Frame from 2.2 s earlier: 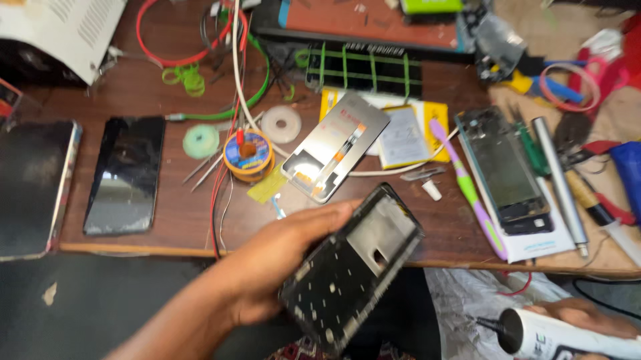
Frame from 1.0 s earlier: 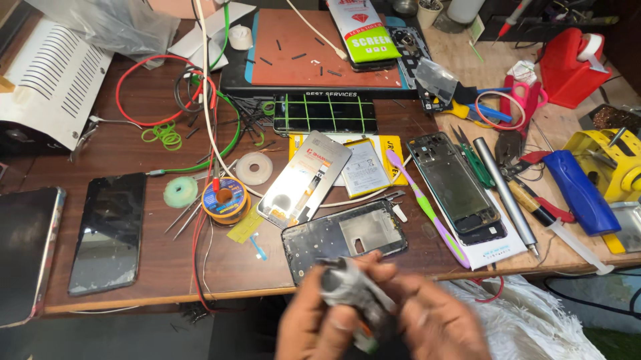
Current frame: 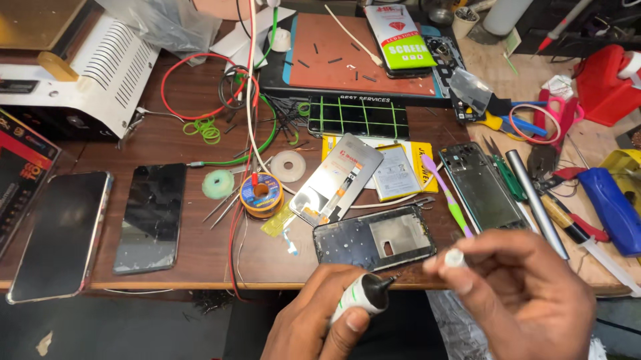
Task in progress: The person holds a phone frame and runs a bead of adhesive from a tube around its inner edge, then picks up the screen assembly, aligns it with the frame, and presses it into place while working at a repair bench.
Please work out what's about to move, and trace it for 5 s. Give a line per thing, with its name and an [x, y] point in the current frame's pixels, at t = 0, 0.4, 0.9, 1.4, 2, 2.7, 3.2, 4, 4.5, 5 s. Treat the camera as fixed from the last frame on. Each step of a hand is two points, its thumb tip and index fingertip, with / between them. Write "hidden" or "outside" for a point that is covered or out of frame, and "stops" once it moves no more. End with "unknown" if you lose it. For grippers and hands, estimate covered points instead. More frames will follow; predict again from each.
black phone frame: [375, 241] [375, 241] [375, 241] [375, 241] [375, 241] [375, 241] [375, 241] [369, 244] [367, 275] [296, 266]
white adhesive tube with black nozzle: [359, 300] [370, 313] [371, 316] [372, 318] [381, 332] [390, 342] [570, 202] stops
small white tube cap: [455, 259] [453, 292] [448, 292] [449, 294] [423, 328] [423, 341] [490, 304] [604, 241] stops
left hand: [358, 311]/[366, 277] [373, 330]/[379, 286] [373, 332]/[390, 291] [377, 333]/[389, 292] outside/[388, 297] outside/[395, 312] [258, 269]/[345, 229] [331, 326]/[327, 301] [330, 316]/[322, 282] [284, 251]/[292, 217]
right hand: [458, 260]/[461, 243] [462, 289]/[445, 279] [455, 290]/[441, 280] [455, 291]/[439, 282] [421, 345]/[425, 310] [421, 344]/[435, 338] [629, 259]/[627, 250] [392, 280]/[373, 200] [379, 304]/[382, 211] [396, 205]/[381, 183]

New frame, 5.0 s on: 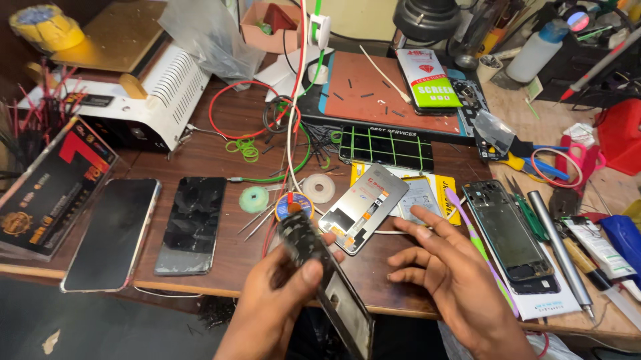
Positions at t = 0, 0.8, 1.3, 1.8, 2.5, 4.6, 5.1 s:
black phone frame: [327, 284] [324, 275] [308, 290] [335, 305] [336, 293] [316, 258] [320, 272]
phone screen assembly with silver back: [364, 209] [364, 204] [476, 231] [480, 265] [423, 294] [345, 251] [344, 272]
left hand: [318, 268]/[322, 237] [307, 233]/[330, 234] [249, 258]/[331, 224] [285, 278]/[355, 235] [308, 328]/[335, 219] [321, 257]/[334, 229] [335, 288]/[345, 241]
right hand: [424, 234]/[407, 212] [372, 210]/[363, 215] [503, 241]/[470, 220] [505, 244]/[453, 241] [450, 279]/[429, 290] [370, 268]/[373, 254] [369, 288]/[367, 277]

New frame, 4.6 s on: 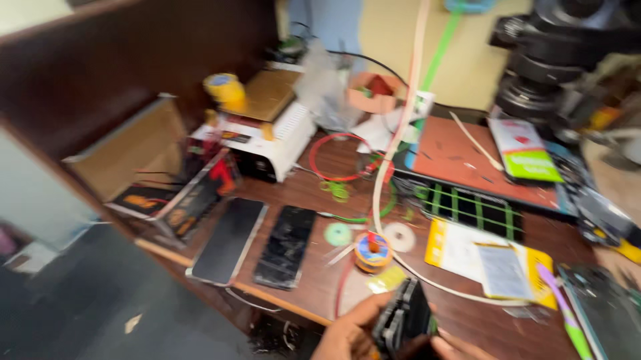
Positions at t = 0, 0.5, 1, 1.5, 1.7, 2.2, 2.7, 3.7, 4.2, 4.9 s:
black phone frame: [389, 320] [393, 336] [398, 334] [401, 341] [399, 341] outside outside hidden hidden hidden
phone screen assembly with silver back: [411, 320] [411, 344] [412, 345] [415, 354] [414, 355] outside outside outside outside [409, 354]
left hand: [393, 320]/[408, 294] [409, 357]/[420, 309] outside/[425, 307] outside/[432, 313] outside/[435, 312] [440, 352]/[445, 326] [442, 350]/[448, 330] [445, 355]/[460, 358] [441, 348]/[456, 344] [366, 304]/[373, 290]
right hand: [438, 348]/[442, 333] outside/[433, 358] outside/[436, 357] outside outside outside outside outside outside outside

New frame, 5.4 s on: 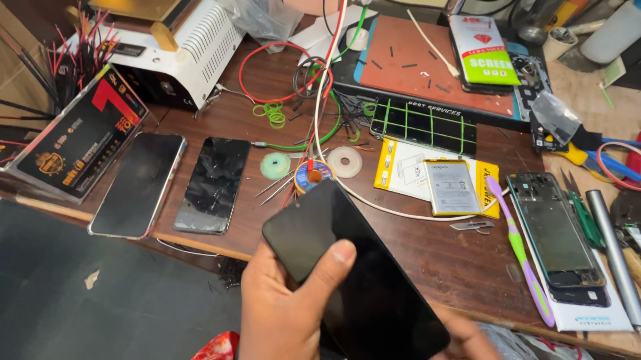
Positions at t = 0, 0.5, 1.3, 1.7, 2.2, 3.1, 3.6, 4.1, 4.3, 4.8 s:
phone screen assembly with silver back: [356, 275] [351, 272] [356, 283] [358, 289] [380, 308] [410, 355] [414, 351] [415, 353] stops
left hand: [344, 252]/[325, 210] [346, 239]/[331, 204] [358, 269]/[348, 216] [364, 277]/[350, 222] [395, 311]/[387, 258] outside/[421, 321] outside/[431, 307] outside/[424, 306] outside/[426, 308] outside/[432, 319]
right hand: [437, 322]/[424, 310] [546, 338]/outside [511, 334]/[486, 338] [487, 327]/[469, 331] [471, 332]/[470, 273] [444, 320]/[470, 323] [562, 274]/[535, 313] [496, 329]/[489, 264] [455, 315]/[475, 268] [565, 284]/[527, 351]

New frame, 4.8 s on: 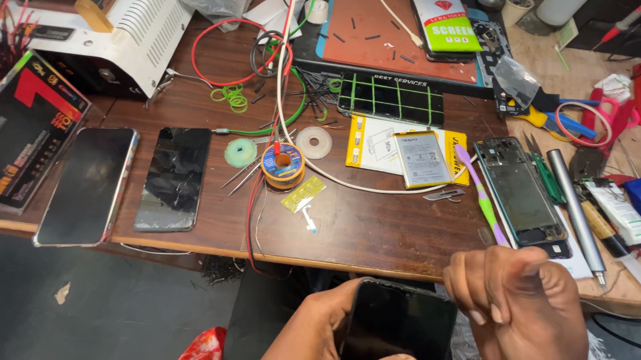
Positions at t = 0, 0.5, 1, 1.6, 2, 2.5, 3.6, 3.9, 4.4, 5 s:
phone screen assembly with silver back: [399, 324] [409, 332] [396, 314] [337, 323] [377, 339] [391, 346] [387, 336] [398, 328] [399, 328] [390, 324]
left hand: outside/[410, 288] [398, 345]/[410, 292] [381, 336]/[390, 273] [353, 342]/[361, 272] outside/[392, 286] outside/[386, 307] outside/[401, 312] outside/[404, 291] [388, 352]/[402, 297] [400, 354]/[389, 272]
right hand: [530, 239]/[499, 306] [400, 289]/[393, 267] [399, 234]/[444, 237] [454, 255]/[457, 231] [447, 231]/[463, 259] [356, 294]/[367, 238] [370, 285]/[377, 216] [436, 220]/[423, 224] [425, 259]/[428, 240] [521, 239]/[493, 273]

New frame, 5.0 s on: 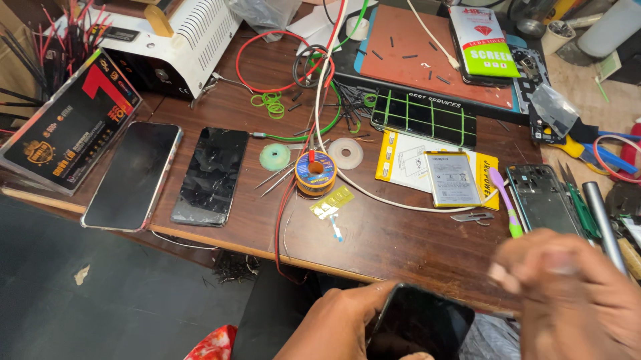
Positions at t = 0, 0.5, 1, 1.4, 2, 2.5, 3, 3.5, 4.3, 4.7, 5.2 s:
phone screen assembly with silver back: [419, 327] [392, 278] [432, 287] [403, 309] [388, 296] [404, 311] [383, 306] [390, 314] [406, 348] [405, 350] [406, 353]
left hand: [427, 356]/[420, 278] [393, 250]/[373, 217] [366, 293]/[363, 245] [420, 329]/[419, 272] [410, 308]/[397, 252] [417, 345]/[416, 267] [396, 306]/[395, 264] [401, 314]/[412, 277] outside/[439, 331] outside/[439, 338] outside/[436, 342]
right hand: [552, 260]/[522, 291] [432, 323]/[432, 283] [582, 286]/[504, 235] [500, 319]/[467, 243] outside/[464, 264] [461, 306]/[523, 226] [517, 321]/[487, 331] [490, 299]/[470, 307] outside/[452, 294] outside/[447, 310] [470, 325]/[448, 311]

